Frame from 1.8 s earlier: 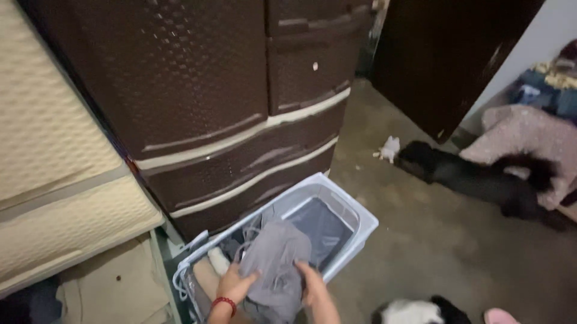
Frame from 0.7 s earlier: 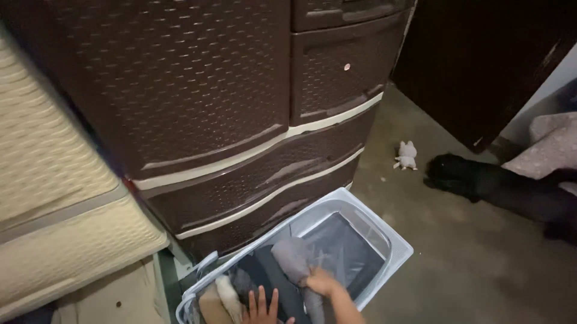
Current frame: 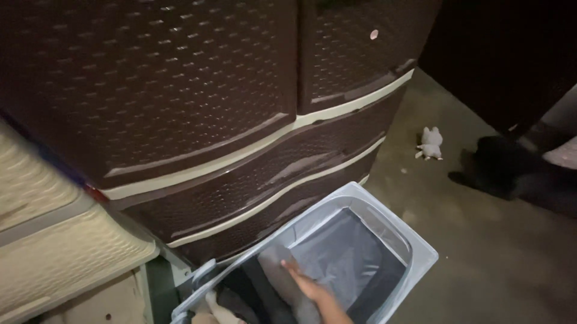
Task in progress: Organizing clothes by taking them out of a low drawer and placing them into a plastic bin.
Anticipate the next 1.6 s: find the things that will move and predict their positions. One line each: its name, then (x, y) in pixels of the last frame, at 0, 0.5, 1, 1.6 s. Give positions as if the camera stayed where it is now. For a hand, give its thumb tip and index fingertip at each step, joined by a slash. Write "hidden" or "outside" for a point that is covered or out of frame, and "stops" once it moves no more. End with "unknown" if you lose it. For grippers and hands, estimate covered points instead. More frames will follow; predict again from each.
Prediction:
folded light gray garment: (288, 286) (276, 287) (279, 296) (265, 309)
right hand: (289, 272)/(283, 266) (288, 280)/(282, 274) (274, 267)/(283, 259) (282, 265)/(292, 254)

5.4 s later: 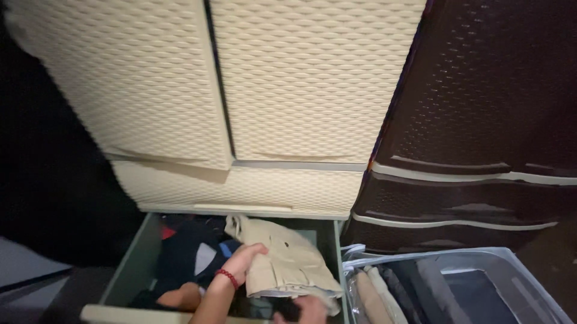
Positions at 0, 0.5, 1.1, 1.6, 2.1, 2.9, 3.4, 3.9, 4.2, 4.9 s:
beige shorts: (287, 261) (278, 284) (300, 319) (347, 265) outside (305, 321) (284, 300) outside outside outside
left hand: (266, 249)/(272, 248) (258, 243)/(274, 244) (175, 249)/(175, 241) (221, 222)/(202, 201) (221, 306)/(208, 277) (220, 299)/(204, 292) (197, 274)/(200, 265) (182, 282)/(185, 280) (177, 271)/(180, 265) (243, 323)/outside

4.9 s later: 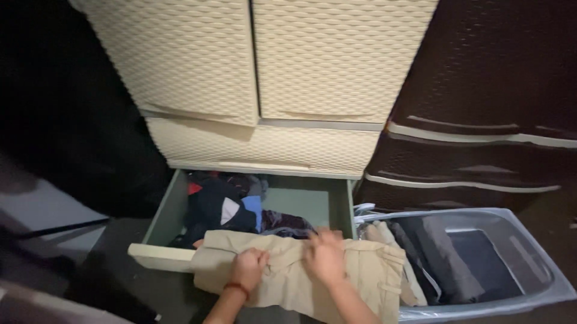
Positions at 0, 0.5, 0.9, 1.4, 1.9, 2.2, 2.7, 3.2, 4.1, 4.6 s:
beige shorts: (298, 274) (301, 274) (310, 280) (338, 259) (343, 186) (354, 137) (328, 297) (310, 278) (315, 296) (317, 297)
left hand: (268, 256)/(263, 264) (228, 245)/(193, 235) (249, 242)/(254, 233) (320, 190)/(315, 159) (348, 79)/(354, 66) (319, 71)/(323, 58) (289, 296)/(294, 290) (279, 270)/(289, 267) (280, 309)/(276, 307) (284, 304)/(275, 308)
right hand: (305, 251)/(309, 238) (270, 285)/(263, 260) (227, 288)/(255, 254) (337, 204)/(329, 192) (432, 121)/(416, 93) (479, 76)/(470, 61) outside/(380, 305) (346, 278)/(336, 269) (351, 308)/(350, 295) outside

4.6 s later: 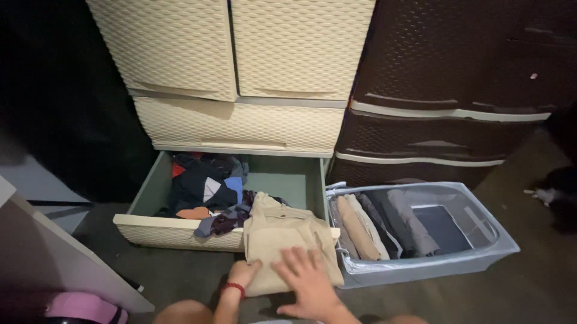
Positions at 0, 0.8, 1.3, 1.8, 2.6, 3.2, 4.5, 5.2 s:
beige shorts: (288, 245) (282, 185) (268, 169) (283, 238) (285, 219) (281, 236) (330, 184) (437, 192)
left hand: (261, 260)/(254, 267) (238, 231)/(220, 199) (255, 208)/(253, 203) (246, 281)/(262, 242) (256, 233)/(256, 240) (254, 251)/(251, 251) (307, 194)/(296, 172) (390, 228)/(380, 206)
right hand: (284, 294)/(280, 258) (299, 182)/(290, 166) (299, 181)/(280, 162) (290, 281)/(276, 267) (315, 232)/(319, 223) (318, 246)/(324, 239) (339, 200)/(341, 181) (435, 203)/(444, 198)

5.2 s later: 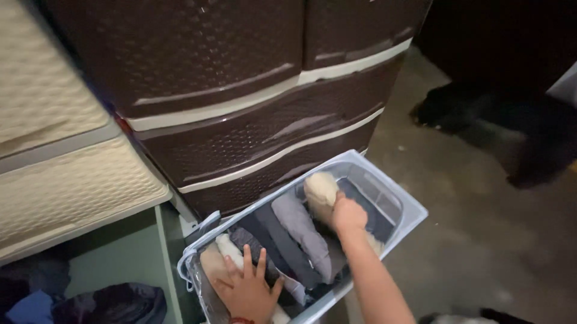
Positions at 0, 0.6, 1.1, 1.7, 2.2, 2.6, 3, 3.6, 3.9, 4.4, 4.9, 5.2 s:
beige shorts: (326, 200) (327, 227) (320, 246) (320, 245) (318, 248) (324, 247) (319, 251) (329, 218) (330, 208) stops
slate gray shorts: (30, 280) (30, 280) (30, 280) (30, 280) (30, 280) (30, 280) (30, 280) (30, 280) (30, 280) (30, 280) (30, 280) (20, 296)
dark purple patterned garment: (113, 304) (113, 304) (113, 304) (113, 304) (113, 304) (113, 304) (113, 304) (113, 304) (128, 323) outside outside outside
left hand: (283, 283)/(263, 251) (261, 294)/(240, 264) (270, 285)/(247, 261) (303, 246)/(275, 215) (317, 230)/(300, 203) (321, 231)/(302, 202) (321, 233)/(302, 204) (261, 289)/(253, 251) outside outside outside outside
right hand: (332, 209)/(340, 195) (325, 201)/(308, 218) (309, 215)/(295, 236) (308, 221)/(303, 230) (307, 212)/(299, 213) (309, 205)/(292, 211) (303, 229)/(309, 212) (318, 202)/(312, 209) (231, 230)/(233, 215) outside outside outside/(31, 262)

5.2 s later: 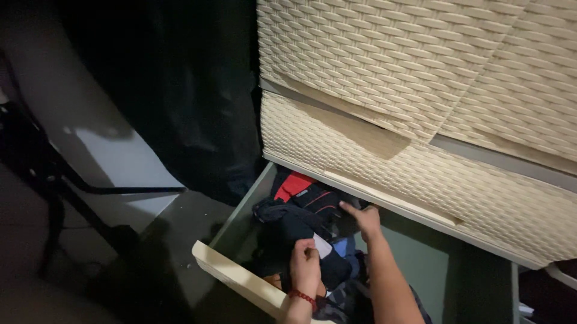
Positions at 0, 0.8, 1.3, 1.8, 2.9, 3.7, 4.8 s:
slate gray shorts: (352, 219) (373, 297) outside outside outside outside outside
navy garment with white patch: (302, 245) (290, 255) stops
left hand: (313, 246)/(311, 241) (338, 257)/(354, 261) (311, 300)/(305, 280) outside/(332, 311) outside/(255, 309) outside outside/(278, 323)
right hand: (345, 205)/(364, 199) outside outside outside outside outside outside

